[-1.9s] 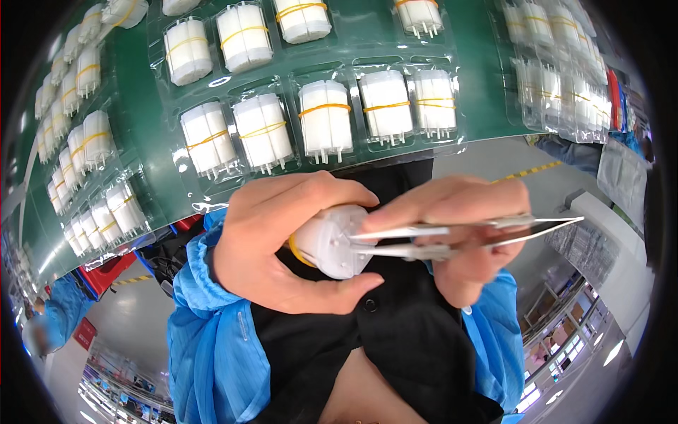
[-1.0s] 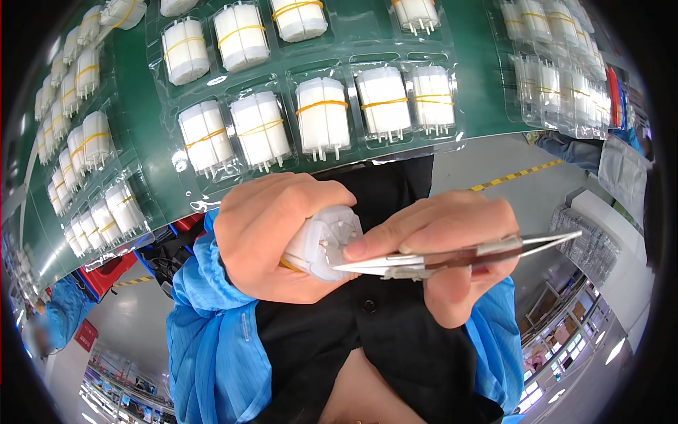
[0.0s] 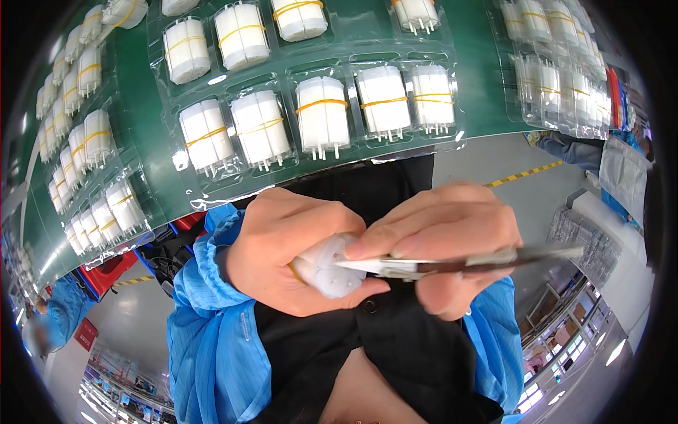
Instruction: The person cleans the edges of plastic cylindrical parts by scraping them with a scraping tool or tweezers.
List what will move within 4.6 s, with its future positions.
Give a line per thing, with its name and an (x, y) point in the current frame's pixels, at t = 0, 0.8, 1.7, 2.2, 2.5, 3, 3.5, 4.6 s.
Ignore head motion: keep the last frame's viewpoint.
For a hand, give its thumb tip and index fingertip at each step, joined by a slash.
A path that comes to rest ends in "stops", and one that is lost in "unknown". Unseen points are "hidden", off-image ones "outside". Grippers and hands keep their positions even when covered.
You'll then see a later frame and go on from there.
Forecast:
metal tweezers with white tips: (458, 264) (459, 253) (462, 254) (464, 253) (456, 262) (455, 255) (459, 265) (457, 231)
white rubber-banded cylindrical part: (328, 265) (323, 248) (329, 239) (334, 248) (325, 275) (331, 257) (322, 256) (325, 234)
left hand: (373, 285)/(363, 242) (362, 263)/(330, 199) (365, 262)/(343, 206) (367, 261)/(363, 223) (367, 300)/(363, 257) (364, 283)/(361, 246) (379, 291)/(345, 218) (360, 248)/(351, 210)
right hand: (416, 326)/(400, 245) (441, 314)/(412, 232) (429, 300)/(388, 241) (416, 303)/(403, 237) (436, 327)/(413, 247) (372, 288)/(370, 233) (458, 319)/(421, 239) (390, 280)/(383, 220)

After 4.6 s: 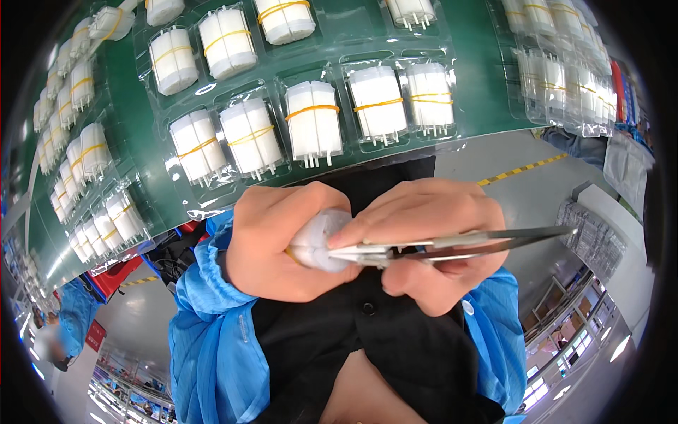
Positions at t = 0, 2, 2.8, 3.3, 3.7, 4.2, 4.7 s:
metal tweezers with white tips: (451, 246) (530, 153) (528, 147) (536, 160) (528, 216) (439, 311) (439, 312)
white rubber-banded cylindrical part: (321, 241) (353, 13) stops
white rubber-banded cylindrical part: (410, 11) (410, 11) (410, 11) (465, 22) (320, 232) (316, 271) (317, 271)
left hand: (356, 255)/(345, 218) (476, 82)/(515, 74) (408, 22)/outside (436, 98)/outside (365, 285)/(380, 161) (351, 279)/(336, 246) (345, 279)/(333, 254)
right hand: (380, 296)/(374, 233) (546, 159)/(517, 138) (543, 151)/(509, 130) (551, 164)/(520, 141) (550, 241)/(516, 181) (389, 359)/(387, 293) (393, 380)/(395, 301)

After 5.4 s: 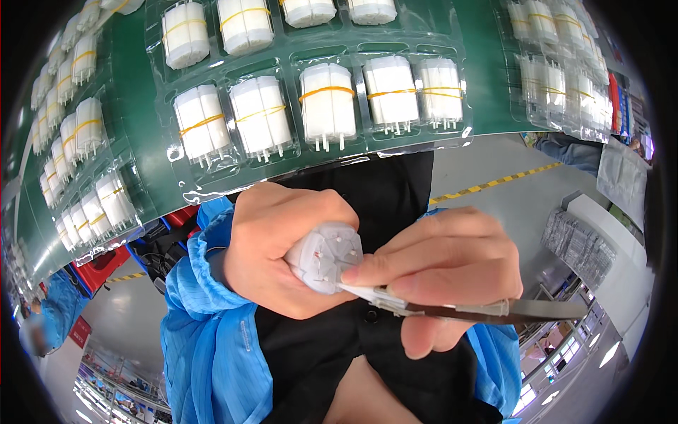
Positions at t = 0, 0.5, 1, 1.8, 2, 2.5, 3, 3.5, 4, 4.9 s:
metal tweezers with white tips: (461, 310) (468, 290) (472, 283) (474, 288) (465, 273) (461, 301) (458, 300) (465, 279) (460, 278) (520, 263)
white rubber-banded cylindrical part: (324, 258) (321, 259) (321, 262) (331, 266) (334, 267) (335, 268) (334, 294) (339, 290) (334, 255) (278, 375)
left hand: (363, 267)/(345, 238) (355, 263)/(347, 242) (358, 262)/(346, 243) (363, 265)/(361, 242) (362, 266)/(360, 244) (366, 283)/(363, 247) (353, 316)/(391, 279) (359, 309)/(378, 279) (369, 269)/(355, 241) outside/(331, 353)
right hand: (406, 365)/(409, 284) (418, 345)/(415, 273) (423, 350)/(437, 258) (421, 355)/(414, 260) (417, 335)/(415, 237) (419, 372)/(419, 276) (424, 366)/(408, 286) (440, 351)/(415, 271) (445, 345)/(431, 253) (563, 318)/(522, 233)

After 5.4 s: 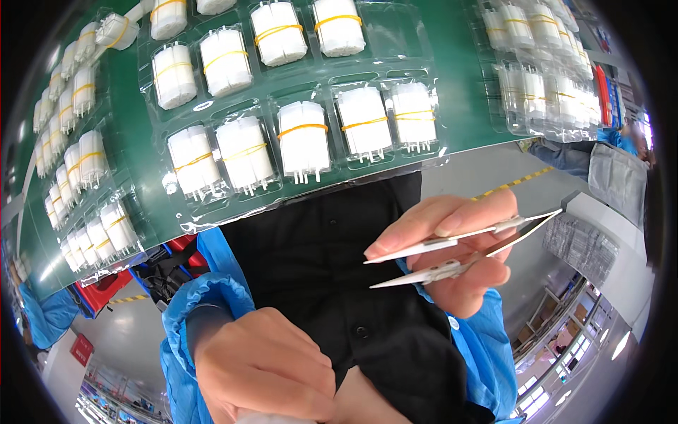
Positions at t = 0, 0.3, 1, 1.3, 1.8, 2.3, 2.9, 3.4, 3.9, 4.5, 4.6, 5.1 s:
metal tweezers with white tips: (464, 249) (459, 249) (446, 236) (444, 233) (440, 227) (439, 223) (438, 223) (437, 222) (435, 222) (471, 241) (468, 265) (434, 306)
white rubber-banded cylindrical part: (270, 419) hidden hidden hidden hidden hidden hidden hidden hidden (305, 297) (311, 283) (319, 286)
left hand: outside/(333, 416) outside outside outside outside/(341, 422) outside/(343, 420) outside/(343, 420) outside/(340, 422) outside/(337, 423) (346, 342)/(335, 283) (350, 329)/(336, 271) (360, 312)/(347, 263)
right hand: (517, 284)/(447, 215) (498, 291)/(431, 220) (478, 279)/(418, 212) (476, 273)/(417, 209) (476, 264)/(414, 197) (466, 259)/(409, 194) (476, 256)/(419, 195) unknown

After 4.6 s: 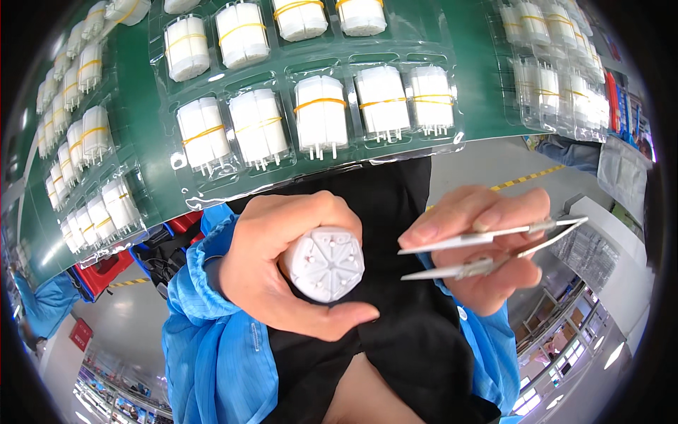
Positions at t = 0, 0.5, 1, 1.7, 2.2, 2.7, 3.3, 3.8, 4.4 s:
metal tweezers with white tips: (492, 249) (457, 290) (458, 276) (460, 268) (458, 271) (464, 258) (455, 272) (452, 284) (457, 279)
white rubber-banded cylindrical part: (323, 264) (331, 267) (331, 254) (331, 245) (330, 284) (338, 263) (333, 269) (331, 256) (334, 276)
left hand: (361, 315)/(352, 252) (371, 296)/(363, 244) (367, 263)/(350, 201) (361, 265)/(339, 214) (363, 314)/(360, 272) (374, 299)/(369, 247) (374, 279)/(364, 240) (359, 277)/(356, 239) (370, 297)/(368, 263)
right hand: (538, 298)/(485, 214) (444, 355)/(429, 272) (455, 347)/(436, 250) (399, 324)/(390, 243) (438, 342)/(411, 263) (464, 334)/(435, 241) (458, 339)/(435, 255) (390, 331)/(387, 259) (431, 341)/(398, 269)

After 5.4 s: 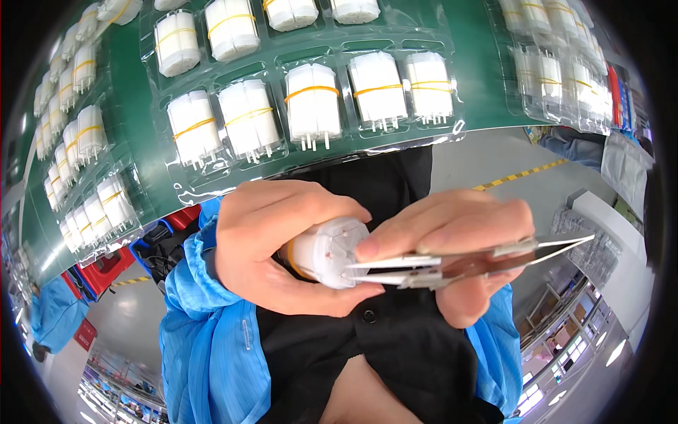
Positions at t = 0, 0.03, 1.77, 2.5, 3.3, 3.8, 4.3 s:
metal tweezers with white tips: (466, 263) (463, 265) (461, 257) (443, 269) (363, 204) (338, 210) (349, 212)
white rubber-banded cylindrical part: (328, 251) (326, 252) (323, 244) (317, 250) (302, 225) (291, 227) (296, 226)
left hand: (368, 283)/(361, 223) (367, 283)/(361, 221) (354, 285)/(358, 221) (362, 267)/(331, 212) (334, 244)/(294, 214) (325, 247)/(282, 216) (332, 248)/(290, 214)
right hand: (458, 341)/(430, 239) (457, 343)/(431, 242) (442, 326)/(419, 231) (411, 310)/(398, 244) (347, 233)/(350, 178) (310, 251)/(325, 178) (322, 249)/(329, 186)

